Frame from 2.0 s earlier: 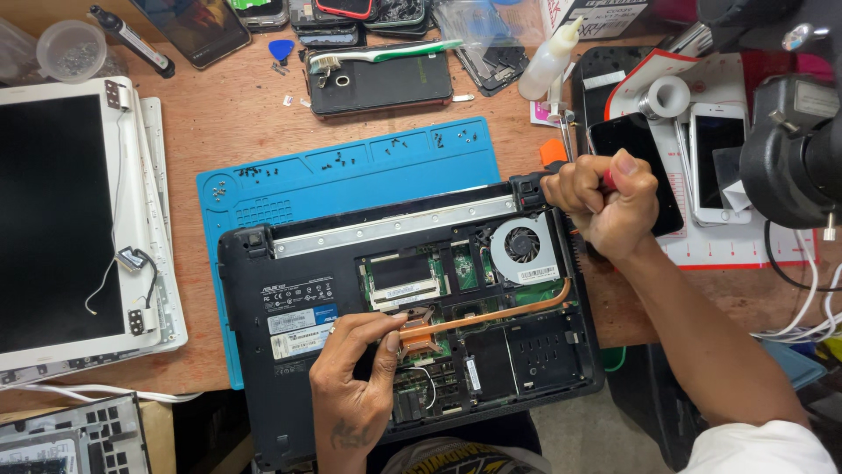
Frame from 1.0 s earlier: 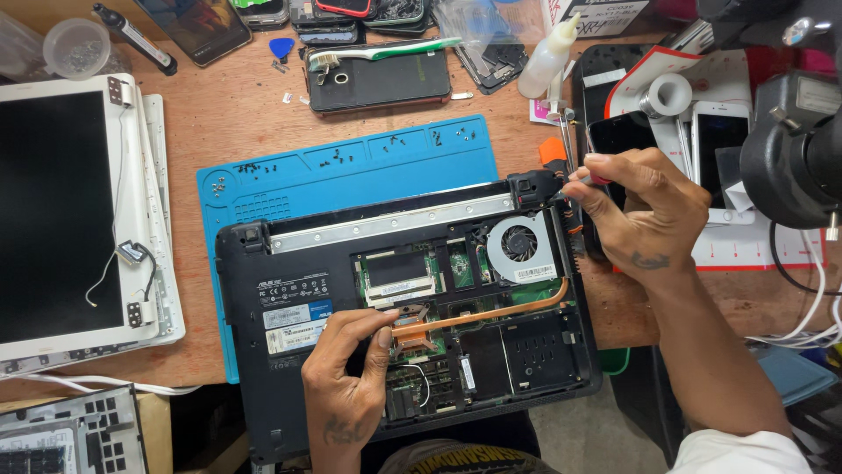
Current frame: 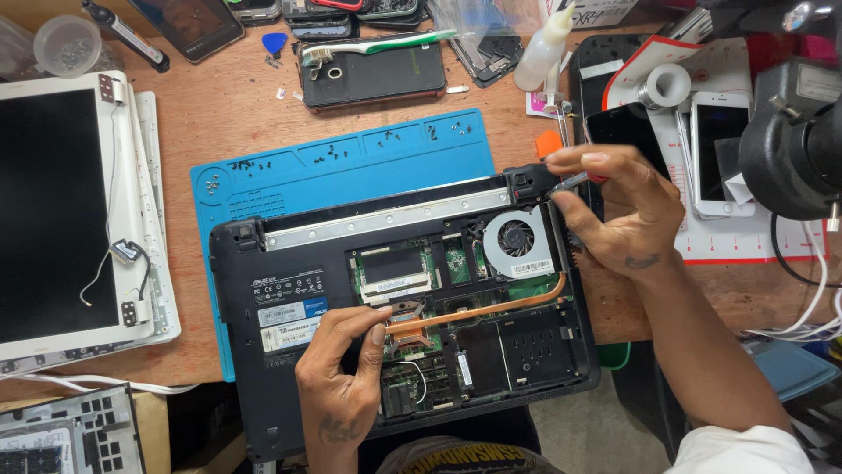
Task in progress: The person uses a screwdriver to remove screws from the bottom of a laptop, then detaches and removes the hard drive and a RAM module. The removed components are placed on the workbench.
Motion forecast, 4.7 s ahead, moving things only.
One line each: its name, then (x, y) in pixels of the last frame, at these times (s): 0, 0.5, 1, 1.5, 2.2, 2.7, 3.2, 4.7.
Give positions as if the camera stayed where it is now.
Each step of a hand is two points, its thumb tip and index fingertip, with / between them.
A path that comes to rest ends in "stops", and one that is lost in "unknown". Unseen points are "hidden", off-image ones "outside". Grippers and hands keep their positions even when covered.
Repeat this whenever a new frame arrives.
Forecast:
right hand: (561, 197)/(587, 158) (570, 186)/(593, 150) (562, 190)/(591, 152) (565, 188)/(589, 147) (562, 188)/(590, 147) (567, 184)/(597, 144) (571, 184)/(596, 154) (584, 174)/(610, 134)

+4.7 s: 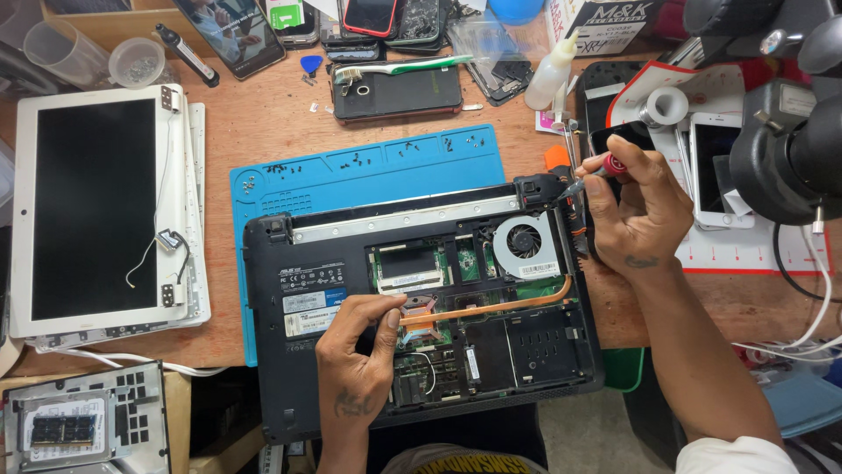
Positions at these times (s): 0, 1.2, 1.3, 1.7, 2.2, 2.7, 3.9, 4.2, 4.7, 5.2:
precision screwdriver with red cap: (588, 179) (583, 179) (586, 175) (589, 180) (593, 176) (603, 174) (622, 172) (616, 172) (618, 172) (624, 167)
tiny laptop screw: hidden hidden hidden hidden hidden (532, 199) (403, 100) (421, 140) (403, 141) hidden
left hand: (399, 312)/(404, 300) (406, 314)/(410, 302) (414, 319)/(416, 303) (493, 290)/(490, 262) (516, 212)/(537, 189) (528, 207)/(531, 188) (406, 103)/(405, 97) (419, 145)/(417, 134) (396, 138)/(401, 131) (387, 131)/(394, 126)
right hand: (589, 178)/(610, 141) (569, 185)/(596, 150) (570, 182)/(598, 147) (579, 185)/(599, 148) (579, 185)/(599, 150) (612, 171)/(641, 140) (641, 156)/(672, 130) (631, 156)/(664, 128) (635, 153)/(668, 129) (638, 157)/(669, 131)

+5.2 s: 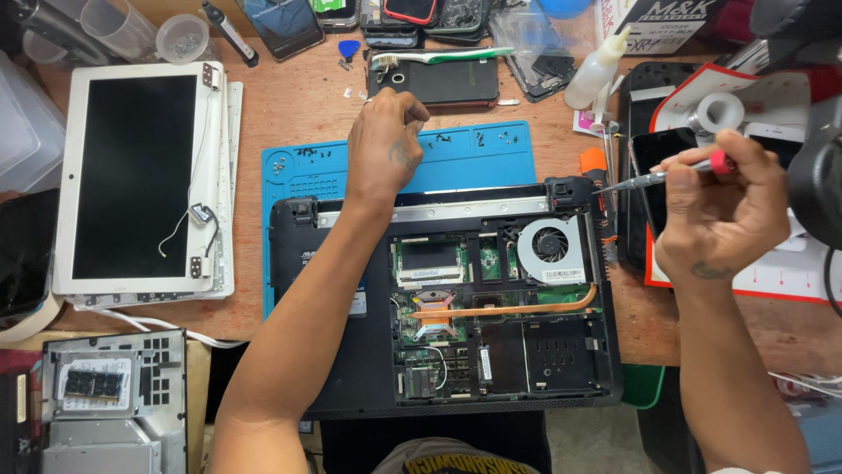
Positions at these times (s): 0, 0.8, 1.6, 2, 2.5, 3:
precision screwdriver with red cap: (662, 176) (631, 148) (636, 147) (621, 148) (623, 158) (626, 160)
left hand: (417, 124)/(423, 119) (533, 209)/(528, 208) (533, 211)/(524, 213) stops
right hand: (678, 166)/(716, 141) (626, 153)/(647, 118) (628, 150)/(653, 122) (594, 162)/(636, 118) (605, 166)/(632, 127) (610, 165)/(640, 129)

